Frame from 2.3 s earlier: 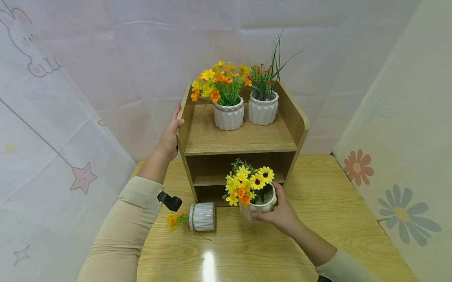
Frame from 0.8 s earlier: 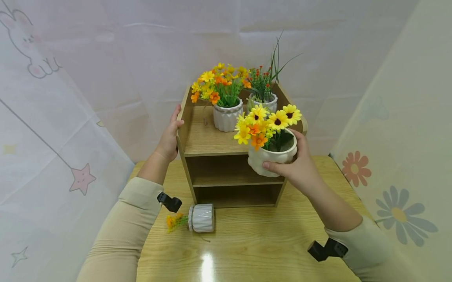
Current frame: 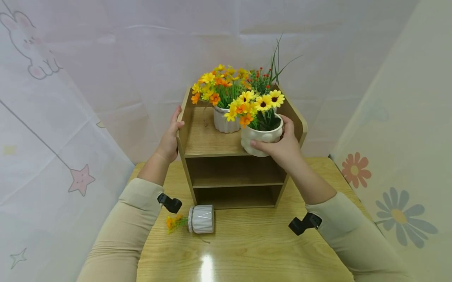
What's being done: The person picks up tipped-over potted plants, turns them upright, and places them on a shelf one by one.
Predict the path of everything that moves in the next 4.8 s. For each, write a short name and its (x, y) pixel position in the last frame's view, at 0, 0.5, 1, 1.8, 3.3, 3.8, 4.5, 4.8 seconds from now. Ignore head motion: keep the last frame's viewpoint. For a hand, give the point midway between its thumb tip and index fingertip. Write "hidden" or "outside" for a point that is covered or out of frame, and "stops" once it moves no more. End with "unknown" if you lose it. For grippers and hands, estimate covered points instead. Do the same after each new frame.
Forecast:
right hand: (270, 128) (266, 124) (265, 123) (267, 122) (270, 129) (262, 136) (241, 153) (232, 164)

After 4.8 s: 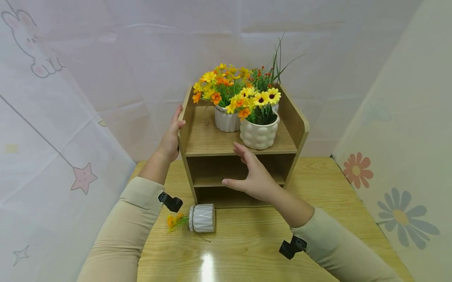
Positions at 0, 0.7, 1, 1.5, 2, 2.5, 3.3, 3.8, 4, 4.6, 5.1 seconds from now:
right hand: (233, 163) (216, 185) (212, 192) (207, 199) (204, 206) (204, 211) (204, 217) (205, 219) (204, 220) (205, 219) (209, 218)

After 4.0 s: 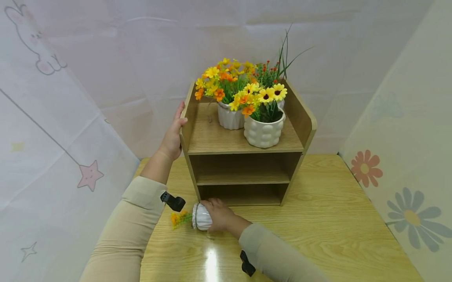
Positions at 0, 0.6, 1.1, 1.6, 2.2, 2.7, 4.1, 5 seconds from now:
white ribbed pot with twine and a small orange-yellow flower sprig: (203, 216) (203, 216) (205, 216) (211, 213) (216, 212) (218, 212) (226, 214) (229, 215)
right hand: (207, 218) (209, 217) (212, 216) (218, 214) (223, 214) (226, 214) (233, 217) (236, 219)

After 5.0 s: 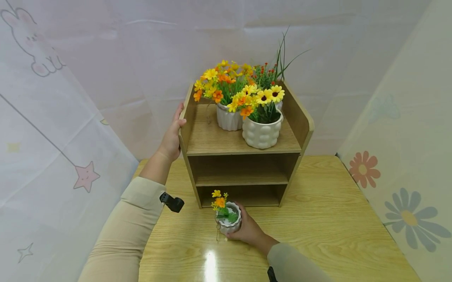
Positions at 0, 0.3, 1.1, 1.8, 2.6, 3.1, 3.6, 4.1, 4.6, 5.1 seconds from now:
white ribbed pot with twine and a small orange-yellow flower sprig: (227, 216) (229, 217) (229, 217) (227, 215) (226, 212) (225, 203) (226, 194) (226, 183) (225, 171) (222, 153)

